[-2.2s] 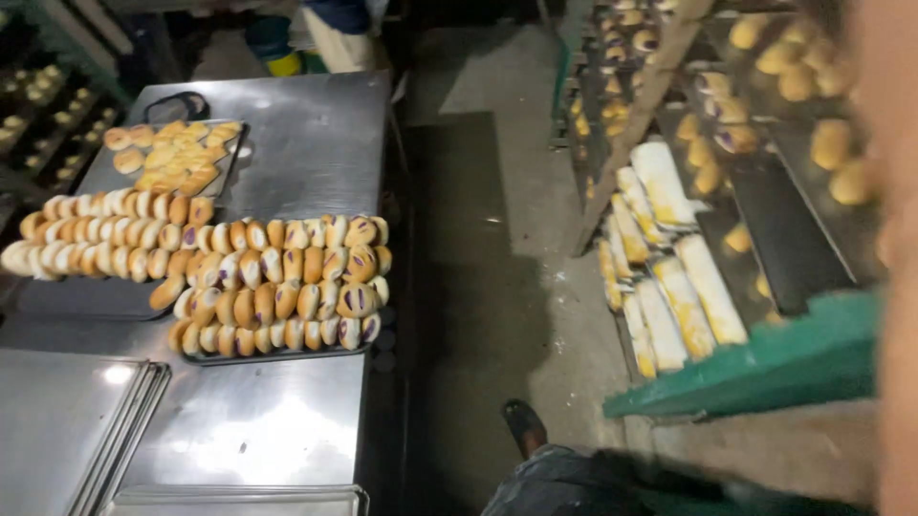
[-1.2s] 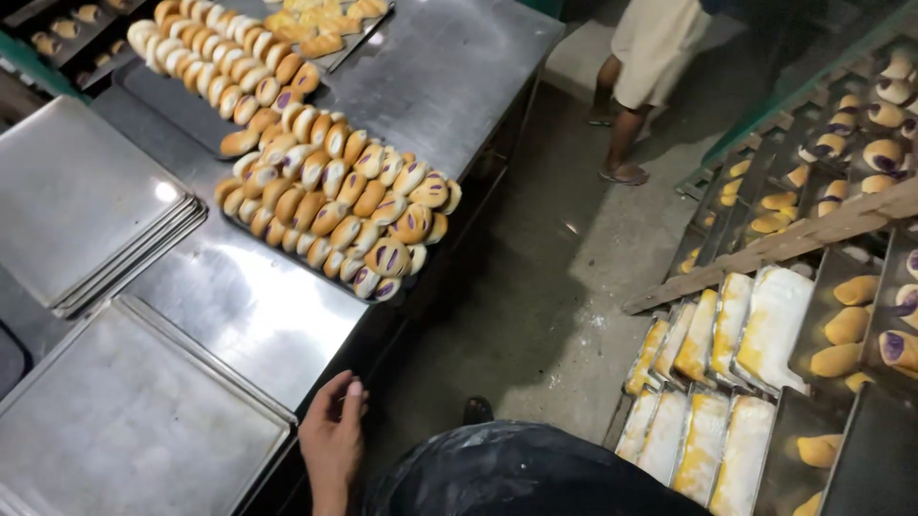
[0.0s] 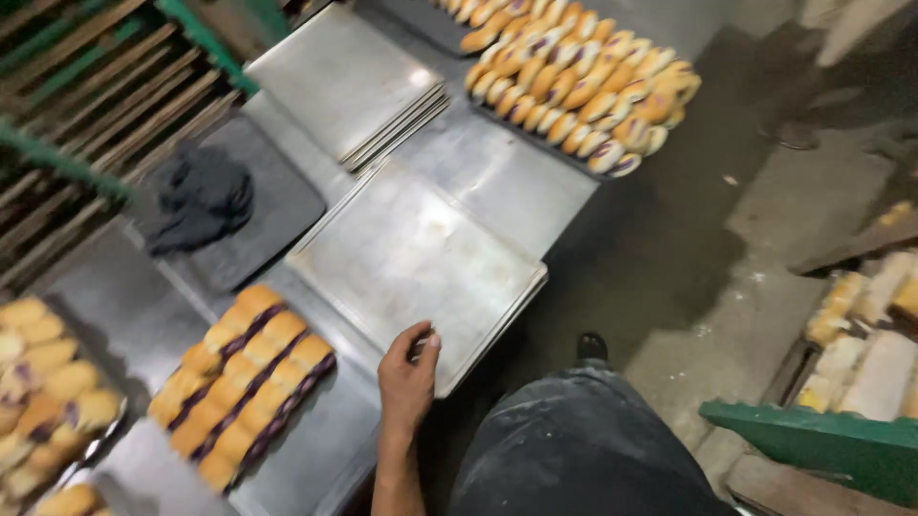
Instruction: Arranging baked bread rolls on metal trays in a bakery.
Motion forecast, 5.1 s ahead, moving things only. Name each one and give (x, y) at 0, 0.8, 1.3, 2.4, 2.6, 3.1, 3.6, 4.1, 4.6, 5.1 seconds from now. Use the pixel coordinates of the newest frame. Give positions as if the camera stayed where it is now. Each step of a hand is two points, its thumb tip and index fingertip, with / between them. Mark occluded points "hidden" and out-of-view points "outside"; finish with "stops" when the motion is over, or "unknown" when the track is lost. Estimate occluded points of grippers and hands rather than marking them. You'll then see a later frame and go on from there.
large metal baking sheet: hidden (432, 301) (411, 306) stops
purple-filled bread roll: hidden (415, 401) (425, 407) (432, 404) (377, 474) outside outside outside outside outside
purple-filled bread roll: hidden (505, 320) (489, 326) (487, 325) (480, 330) (395, 398) outside outside outside outside
purple-filled bread roll: hidden (344, 301) (341, 320) stops
purple-filled bread roll: hidden (325, 274) (318, 299) stops
purple-filled bread roll: hidden (482, 283) (466, 294) stops
purple-filled bread roll: hidden (391, 269) (380, 285) stops
purple-filled bread roll: hidden (364, 244) (350, 267) stops
left hand: (433, 337)/(425, 323) (414, 438)/(425, 429) (433, 455)/(410, 455) (449, 415)/(408, 411) (396, 471)/(350, 474) outside outside outside outside outside

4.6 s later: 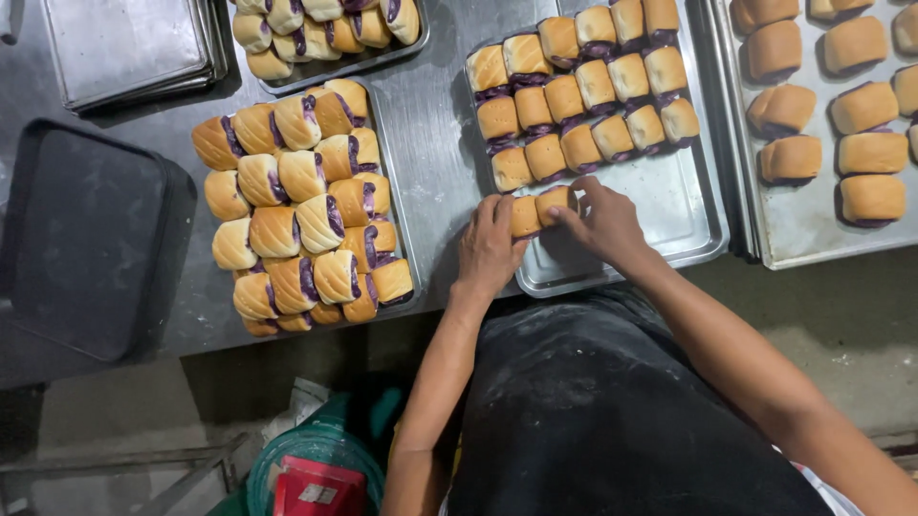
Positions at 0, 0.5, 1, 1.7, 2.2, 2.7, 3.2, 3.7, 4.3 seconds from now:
purple-filled bread roll: (524, 216) (524, 214) (529, 213) (556, 216) stops
purple-filled bread roll: (554, 206) (557, 203) (564, 206) (600, 205) stops
purple-filled bread roll: (790, 159) (790, 159) (790, 159) (825, 159) (758, 183) (647, 200) (718, 188) stops
purple-filled bread roll: (782, 110) (782, 110) (782, 110) (782, 110) (782, 110) (782, 110) (804, 112) (769, 175) (757, 182)
left hand: (526, 245)/(512, 198) (528, 241)/(506, 195) (530, 241)/(509, 195) (565, 278)/(528, 258) (589, 249)/(574, 205) (588, 232)/(588, 190) (628, 236)/(631, 187) (642, 227)/(645, 179) (666, 218)/(668, 184)
right hand: (551, 219)/(580, 188) (554, 227)/(577, 181) (562, 229)/(576, 184) (793, 181)/(845, 147) (733, 203)/(718, 167) (606, 221)/(632, 172) (765, 146)/(796, 105) (742, 203)/(752, 157) (731, 149)/(748, 118)

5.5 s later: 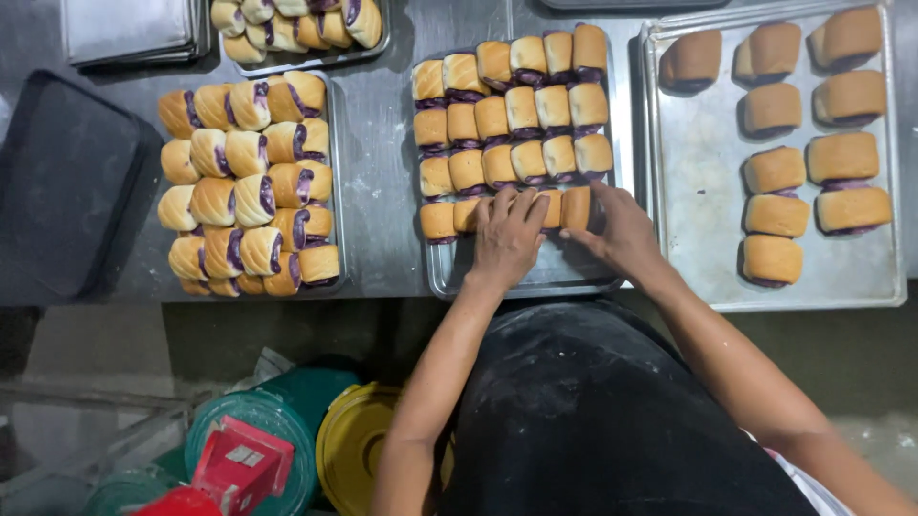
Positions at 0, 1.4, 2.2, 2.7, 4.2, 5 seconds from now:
purple-filled bread roll: (690, 59) (611, 209) hidden hidden (590, 204) (590, 204)
purple-filled bread roll: (772, 259) (772, 259) (772, 259) (772, 259) (710, 267) (452, 278)
purple-filled bread roll: (776, 215) (776, 215) (776, 215) (776, 215) (731, 246) (659, 261)
left hand: (543, 240)/(545, 196) (577, 238)/(585, 198) (460, 237)/(436, 201) (503, 250)/(491, 213) (703, 284)/(704, 249) (457, 287)/(442, 270)
right hand: (564, 230)/(595, 179) (611, 216)/(632, 185) (571, 239)/(582, 175) (571, 234)/(576, 181) (764, 269)/(742, 213) (650, 291)/(662, 239)

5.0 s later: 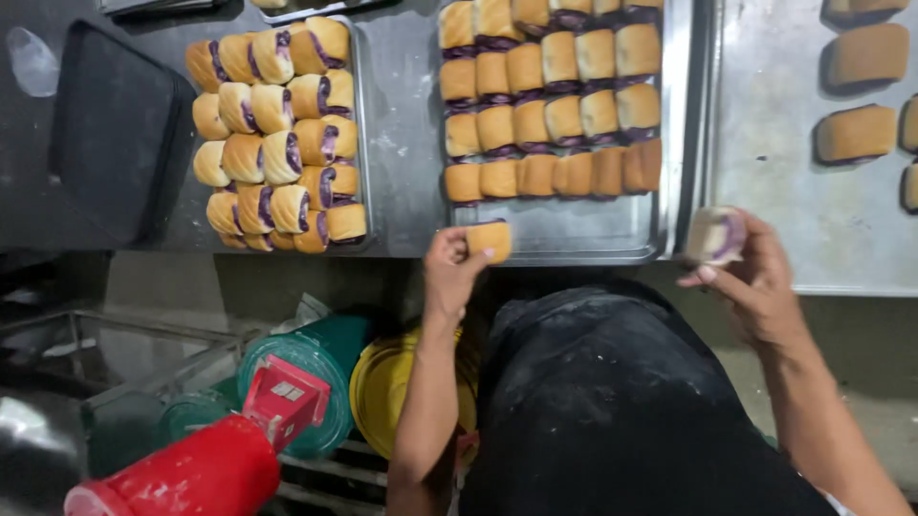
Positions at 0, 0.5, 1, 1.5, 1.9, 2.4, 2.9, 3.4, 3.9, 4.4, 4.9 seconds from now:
purple-filled bread roll: (488, 241) (453, 221) (461, 222) (454, 229) stops
purple-filled bread roll: (714, 236) (476, 227) (485, 223) (486, 232) (497, 236) stops
purple-filled bread roll: (911, 125) (911, 125) (911, 125) (911, 125) (911, 125) outside (764, 211) (679, 222) (674, 236) (526, 248) (526, 244)
purple-filled bread roll: (855, 133) (855, 133) (855, 133) (855, 133) (855, 133) (855, 133) (855, 133) (855, 133) (855, 133) (823, 154) (598, 248)
left hand: (492, 251)/(478, 232) (456, 226)/(450, 208) (458, 226)/(454, 213) (446, 237)/(446, 222) (449, 224)/(442, 210) (680, 223)/(673, 193) (760, 235)/(755, 213) (699, 242)/(668, 223) (686, 254)/(664, 236) (531, 264)/(509, 244) (521, 268)/(514, 223)
right hand: (700, 269)/(721, 212) (489, 251)/(470, 209) (486, 247)/(478, 204) (499, 249)/(488, 215) (851, 186)/(899, 183) (904, 175)/outside (772, 235)/(832, 189) (731, 250)/(750, 197) (729, 268)/(731, 231) (813, 192)/(869, 153) (589, 265)/(611, 221)

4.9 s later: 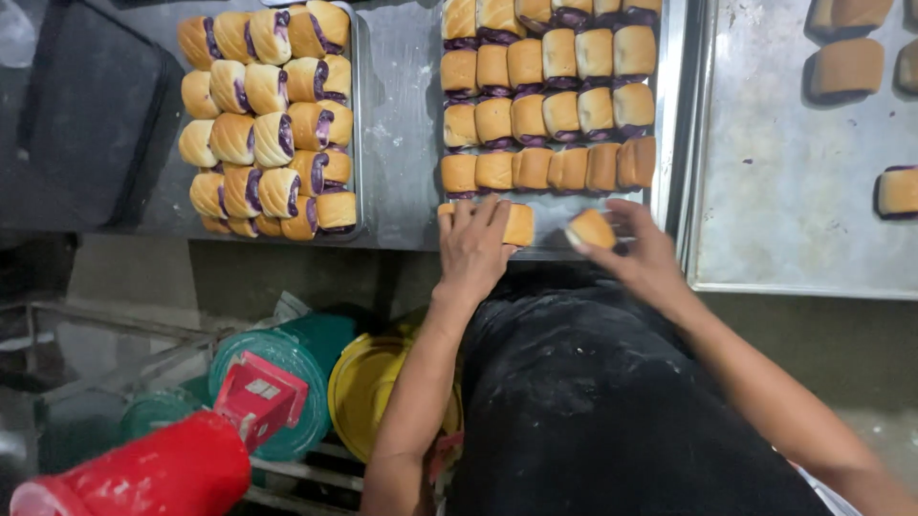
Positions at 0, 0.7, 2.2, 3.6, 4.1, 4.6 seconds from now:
purple-filled bread roll: (448, 212) hidden (461, 223) (467, 227) stops
purple-filled bread roll: (591, 231) (549, 220) (548, 223) hidden (559, 222) (559, 222)
purple-filled bread roll: (899, 192) (899, 192) (899, 192) (592, 216) (595, 224) (595, 224)
purple-filled bread roll: (846, 69) (846, 69) (846, 69) (846, 69) (848, 70) (747, 161)
left hand: (514, 250)/(506, 202) (506, 247)/(495, 197) (477, 253)/(467, 212) (584, 252)/(590, 209) (574, 260)/(563, 225) (528, 266)/(508, 241)
right hand: (583, 246)/(605, 202) (532, 239)/(554, 198) (541, 246)/(547, 203) (601, 226)/(627, 208) (846, 78)/(904, 46) (731, 176)/(735, 156)

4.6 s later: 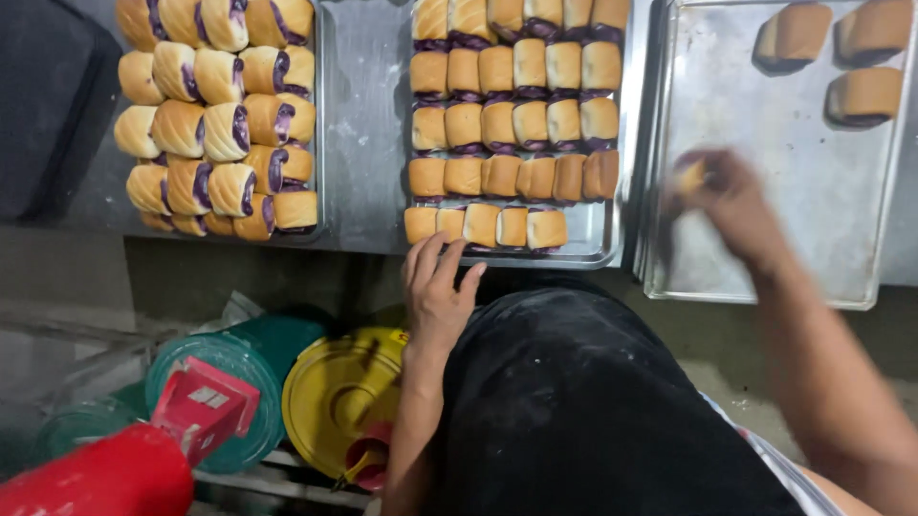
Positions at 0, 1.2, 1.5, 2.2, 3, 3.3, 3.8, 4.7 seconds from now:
purple-filled bread roll: (691, 178) (542, 228) (552, 228) (565, 229) (595, 230) stops
purple-filled bread roll: (793, 34) (793, 34) (793, 34) (793, 34) (793, 34) (793, 34) (761, 8) outside
left hand: (480, 267)/(461, 241) (376, 250)/(359, 232) (400, 261)/(378, 229) (465, 250)/(457, 200) (436, 249)/(394, 206) (433, 259)/(389, 231) (438, 278)/(409, 262) (315, 231)/(300, 217)
right hand: (676, 191)/(681, 171) (471, 277)/(463, 227) (488, 274)/(480, 229) (536, 256)/(531, 211) (589, 207)/(593, 161) (813, 69)/(879, 22) (733, 22)/outside (443, 16)/outside

